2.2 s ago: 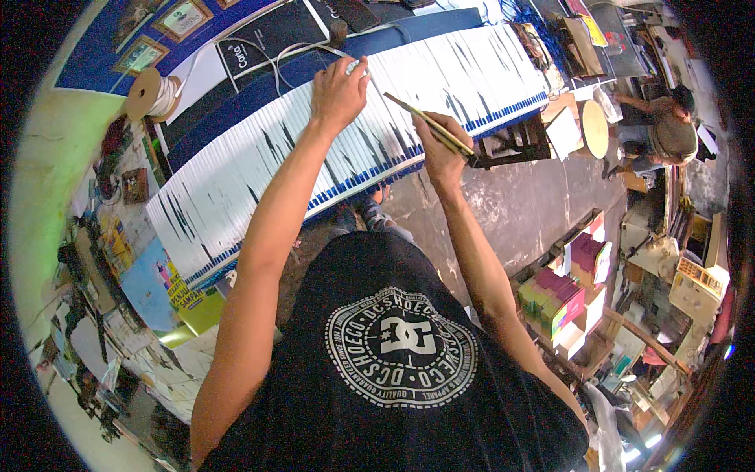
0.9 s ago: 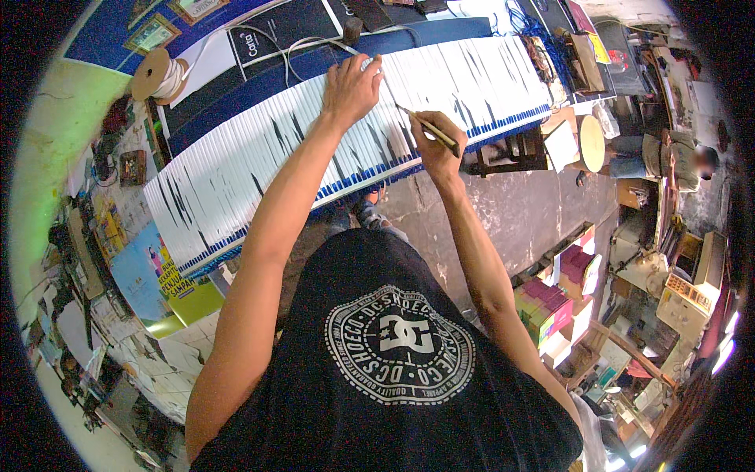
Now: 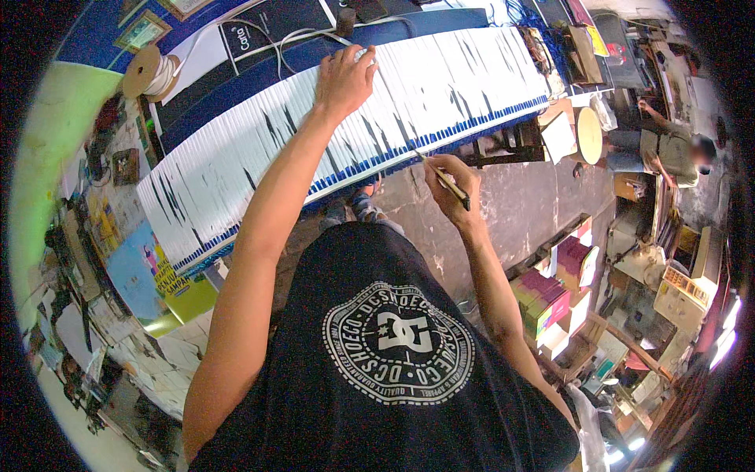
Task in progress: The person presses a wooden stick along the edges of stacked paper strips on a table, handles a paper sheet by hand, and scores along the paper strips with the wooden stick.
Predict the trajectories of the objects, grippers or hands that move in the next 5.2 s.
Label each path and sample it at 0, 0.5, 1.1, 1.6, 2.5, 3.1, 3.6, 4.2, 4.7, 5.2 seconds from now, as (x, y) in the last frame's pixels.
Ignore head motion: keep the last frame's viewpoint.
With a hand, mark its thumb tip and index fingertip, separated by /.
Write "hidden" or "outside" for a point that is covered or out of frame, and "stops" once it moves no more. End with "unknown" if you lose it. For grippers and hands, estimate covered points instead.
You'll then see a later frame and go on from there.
slim yellow and black cutter stick: (445, 181) (440, 184) (440, 188) (440, 193) (456, 146) (431, 138) (439, 186) (433, 187) (462, 212) (436, 163)
right hand: (430, 168)/(432, 162) (428, 171)/(430, 162) (429, 179)/(431, 168) (425, 182)/(428, 170) (439, 130)/(442, 127) (413, 126)/(417, 123) (423, 171)/(425, 165) (418, 174)/(420, 164) (448, 202)/(454, 196) (414, 144)/(420, 136)

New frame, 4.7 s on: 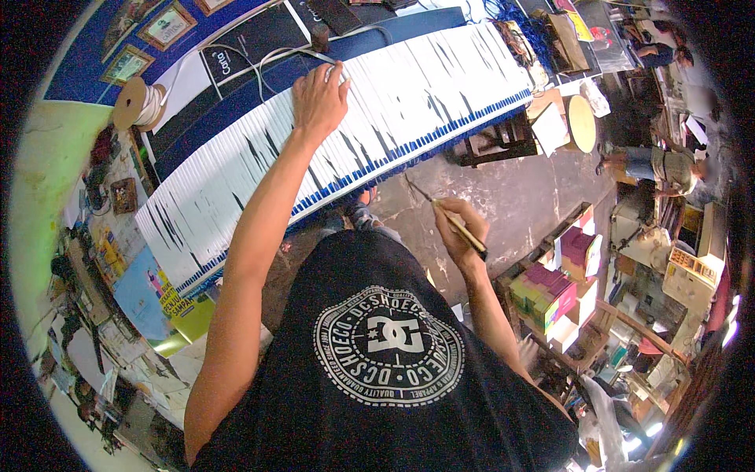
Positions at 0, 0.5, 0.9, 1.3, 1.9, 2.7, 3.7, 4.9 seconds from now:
slim yellow and black cutter stick: (449, 218) (419, 171) (409, 172) (423, 197) (421, 202) (416, 202) (416, 205) (399, 194)
right hand: (435, 209)/(440, 202) (395, 155)/(401, 146) (391, 155)/(393, 148) (405, 185)/(406, 175) (408, 189)/(409, 183) (400, 188)/(404, 181) (401, 191)/(404, 183) (385, 197)/(388, 175)

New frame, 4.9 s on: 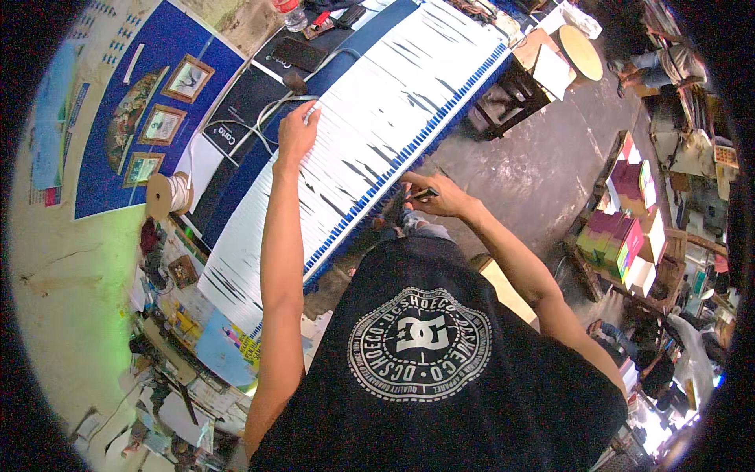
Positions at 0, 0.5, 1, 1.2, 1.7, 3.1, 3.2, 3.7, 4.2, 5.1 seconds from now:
slim yellow and black cutter stick: (420, 195) (418, 196) (470, 175) (416, 162) (410, 182) (432, 204) (428, 204) (443, 213) (410, 184) (428, 207)
left hand: (319, 109)/(313, 101) (319, 114)/(309, 104) (324, 120)/(312, 107) stops
right hand: (408, 203)/(404, 181) (411, 205)/(402, 183) (447, 172)/(448, 163) (395, 161)/(395, 150) (394, 181)/(389, 172) (416, 199)/(413, 188) (413, 199)/(410, 188) (428, 211)/(425, 201) (387, 177)/(385, 166) (410, 203)/(405, 190)

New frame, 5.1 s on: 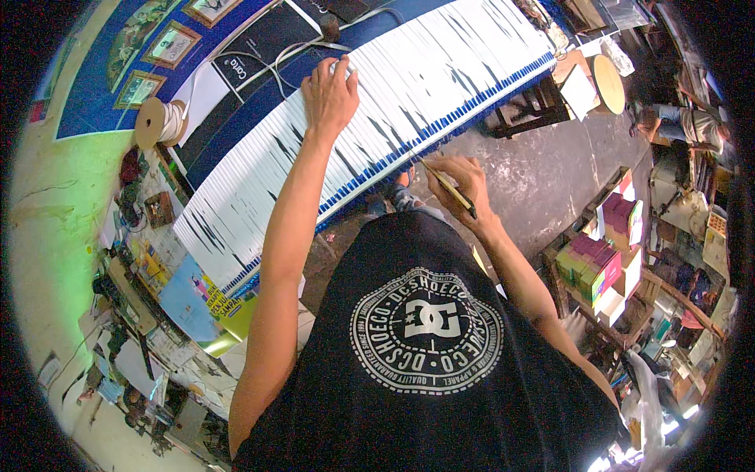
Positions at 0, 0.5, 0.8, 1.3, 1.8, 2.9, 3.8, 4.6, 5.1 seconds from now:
slim yellow and black cutter stick: (448, 186) (442, 185) (448, 192) (481, 204) (426, 158) (440, 188) (438, 189) (428, 168) (435, 183)
right hand: (430, 177)/(429, 164) (427, 177)/(425, 163) (432, 181)/(431, 169) (470, 194)/(471, 186) (406, 146)/(407, 135) (424, 177)/(423, 164) (422, 177)/(419, 165) (407, 155)/(409, 144) (417, 173)/(415, 162)

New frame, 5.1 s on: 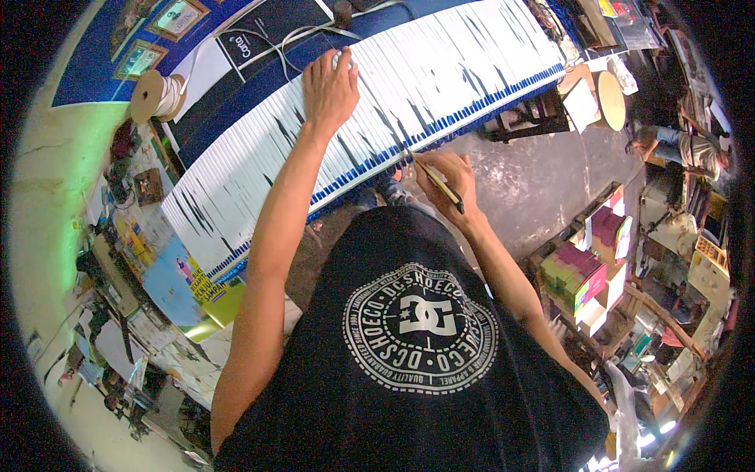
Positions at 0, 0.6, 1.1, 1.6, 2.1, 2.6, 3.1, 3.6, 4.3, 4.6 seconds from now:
slim yellow and black cutter stick: (436, 181) (435, 184) (441, 193) (429, 191) (430, 191) (428, 179) (425, 181) (436, 188) (439, 194) (458, 211)
left hand: (355, 70)/(347, 50) (358, 69)/(349, 49) (355, 71)/(345, 51) (344, 73)/(335, 53) (345, 74)/(335, 55) (347, 64)/(335, 46) (337, 63)/(327, 46) (350, 63)/(339, 47) stops
right hand: (419, 168)/(418, 158) (419, 173)/(418, 160) (422, 182)/(422, 169) (412, 181)/(410, 165) (413, 182)/(413, 161) (413, 174)/(412, 159) (409, 174)/(408, 161) (417, 176)/(419, 165) (421, 183)/(422, 171) (444, 204)/(447, 193)

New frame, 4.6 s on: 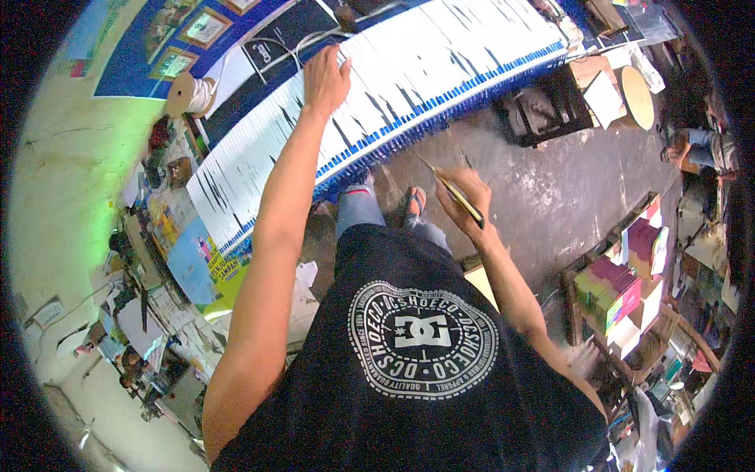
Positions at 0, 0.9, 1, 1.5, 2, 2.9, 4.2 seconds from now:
slim yellow and black cutter stick: (454, 192) (409, 131) (417, 137) (428, 169) (428, 173) (426, 171) (416, 147)
right hand: (439, 185)/(440, 173) (391, 118)/(393, 110) (396, 127)/(396, 117) (410, 152)/(409, 144) (414, 158)/(412, 149) (411, 159)/(408, 150) (397, 140)/(396, 132)

